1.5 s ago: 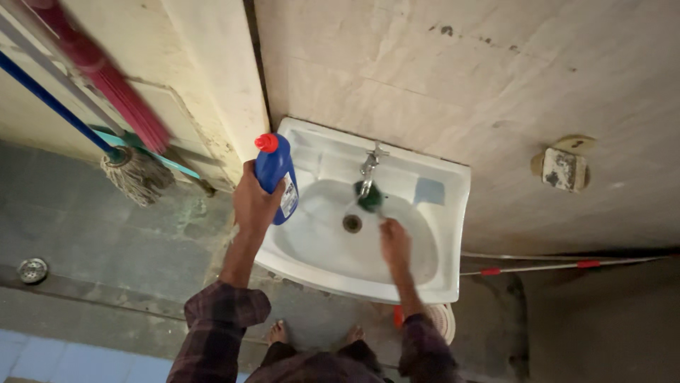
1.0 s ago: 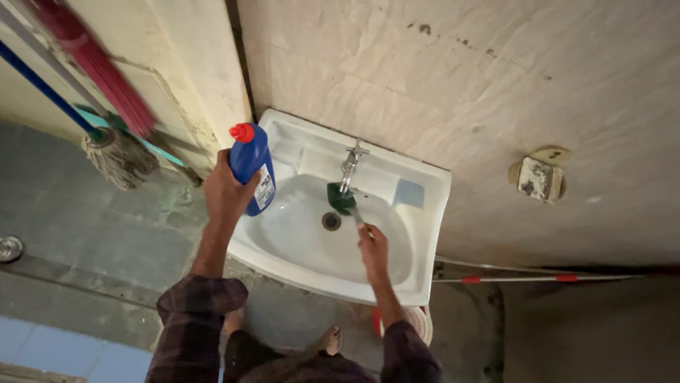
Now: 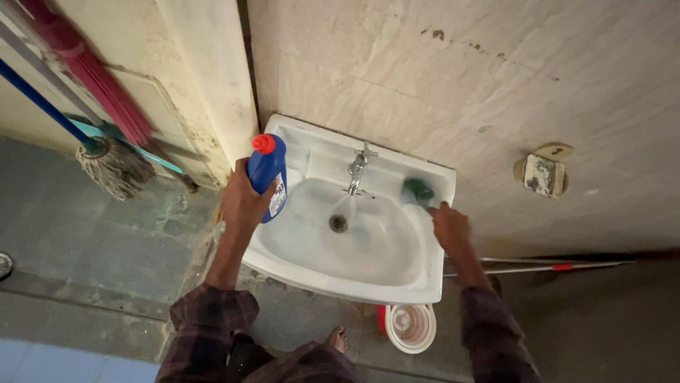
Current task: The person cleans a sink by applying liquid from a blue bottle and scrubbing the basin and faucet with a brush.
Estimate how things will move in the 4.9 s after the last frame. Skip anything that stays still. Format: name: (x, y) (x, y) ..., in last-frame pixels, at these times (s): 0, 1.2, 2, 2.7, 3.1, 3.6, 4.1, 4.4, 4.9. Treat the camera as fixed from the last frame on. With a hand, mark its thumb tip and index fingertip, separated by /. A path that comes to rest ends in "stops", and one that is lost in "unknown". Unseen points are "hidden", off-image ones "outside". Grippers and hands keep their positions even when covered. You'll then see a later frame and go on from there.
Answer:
green scrub brush: (422, 196) (410, 213) (396, 190) (375, 180) (396, 175) (414, 180) (410, 171) (441, 180) (445, 180)
right hand: (436, 219)/(430, 213) (423, 236)/(421, 226) (404, 207)/(400, 205) (380, 204)/(384, 195) (418, 199)/(418, 191) (436, 203)/(437, 197) (433, 191)/(433, 188) (455, 195)/(454, 195) (463, 194)/(463, 198)

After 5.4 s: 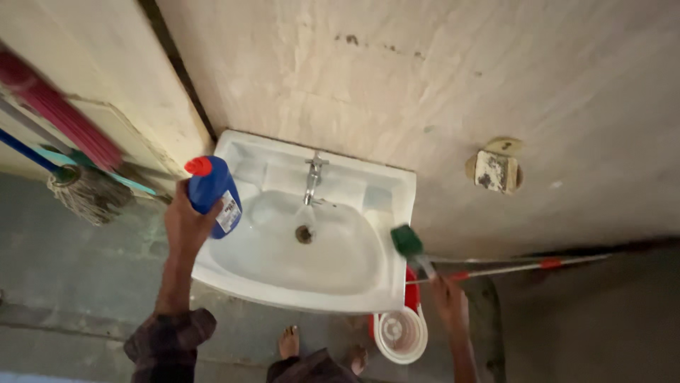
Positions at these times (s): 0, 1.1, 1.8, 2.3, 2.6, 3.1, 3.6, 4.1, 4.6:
green scrub brush: (411, 248) (396, 232) (375, 216) (377, 210) (353, 200) (310, 222) (310, 214) (339, 219) (399, 281)
right hand: (434, 277)/(437, 274) (412, 253)/(415, 252) (388, 236)/(391, 242) (385, 227)/(388, 216) (366, 218)/(368, 211) (323, 235)/(325, 229) (328, 233)/(327, 230) (364, 247)/(364, 236) (411, 281)/(417, 284)

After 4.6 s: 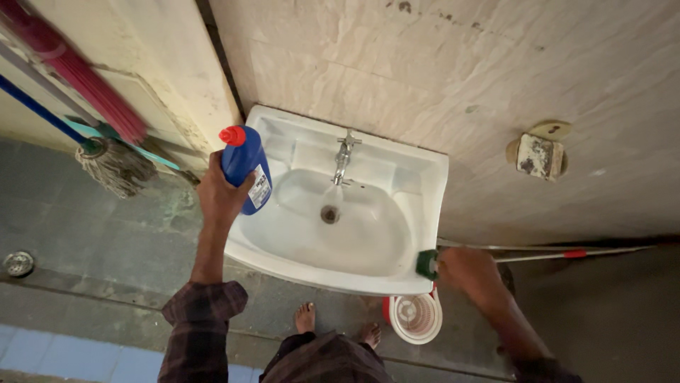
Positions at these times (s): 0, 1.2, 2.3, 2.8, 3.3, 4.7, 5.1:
green scrub brush: (429, 264) (379, 203) (403, 256) (400, 276) (380, 265) (339, 289) (389, 293)
right hand: (442, 264)/(447, 268) (393, 218)/(392, 213) (417, 244)/(420, 242) (449, 282)/(441, 274) (410, 270)/(405, 261) (365, 335)/(362, 323) (391, 334)/(390, 338)

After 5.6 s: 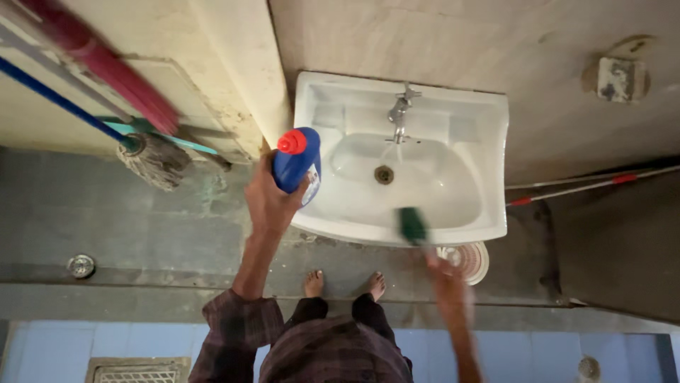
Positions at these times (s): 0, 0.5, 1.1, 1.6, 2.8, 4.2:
blue cleaner bottle with red cap: (299, 166) (271, 182) (232, 213) (258, 211) (280, 206) (281, 205)
green scrub brush: (415, 231) (320, 211) (323, 200) (313, 218) (325, 171) (334, 189)
left hand: (307, 175)/(280, 151) (281, 191)/(250, 169) (244, 215)/(207, 209) (270, 212)/(231, 206) (294, 208)/(259, 204) (294, 210)/(258, 198)
right hand: (426, 261)/(426, 262) (350, 234)/(352, 229) (351, 219)/(353, 216) (342, 218)/(345, 216) (350, 189)/(349, 183) (358, 192)/(361, 198)

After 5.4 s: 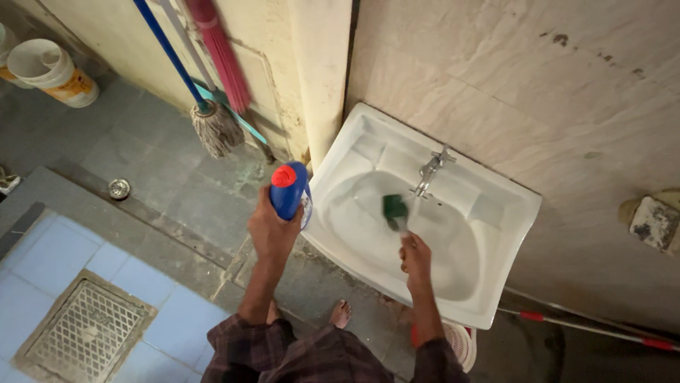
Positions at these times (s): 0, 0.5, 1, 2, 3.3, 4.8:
green scrub brush: (396, 213) (412, 209) (392, 186) (366, 146) (382, 157) (375, 195)
right hand: (402, 236)/(399, 233) (418, 241)/(414, 236) (403, 211)/(397, 212) (370, 168)/(378, 160) (380, 182)/(385, 176) (377, 212)/(372, 215)

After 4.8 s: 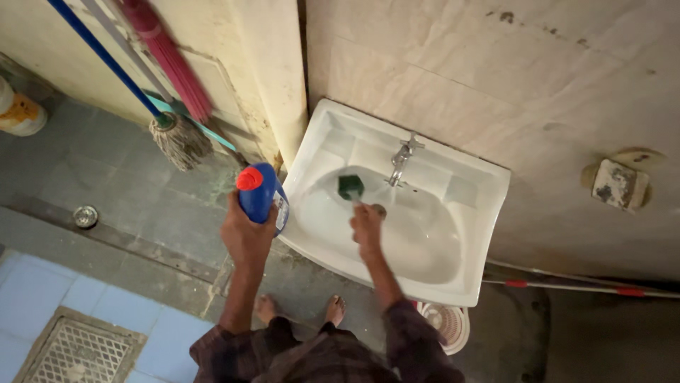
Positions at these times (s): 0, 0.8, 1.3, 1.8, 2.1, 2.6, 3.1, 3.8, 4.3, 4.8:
blue cleaner bottle with red cap: (261, 198) (262, 196) (261, 196) (262, 193) (262, 191) (260, 190) (263, 188) (258, 186) (264, 178) (273, 168)
green scrub brush: (352, 190) (348, 181) (350, 178) (386, 195) (382, 189) (370, 184) (385, 137) (331, 120) (324, 124) (310, 142)
left hand: (274, 204)/(243, 190) (273, 205)/(244, 186) (273, 202)/(240, 181) (272, 201)/(241, 182) (274, 200)/(242, 181) (272, 197)/(243, 181) (273, 199)/(246, 179) (268, 194)/(240, 176) (275, 188)/(250, 166) (283, 178)/(259, 159)
right hand: (355, 207)/(351, 210) (336, 207)/(338, 202) (348, 209)/(351, 202) (386, 209)/(378, 212) (385, 214)/(378, 214) (371, 196)/(365, 206) (375, 152)/(368, 159) (340, 145)/(337, 147) (342, 149)/(338, 152) (340, 154)/(340, 163)

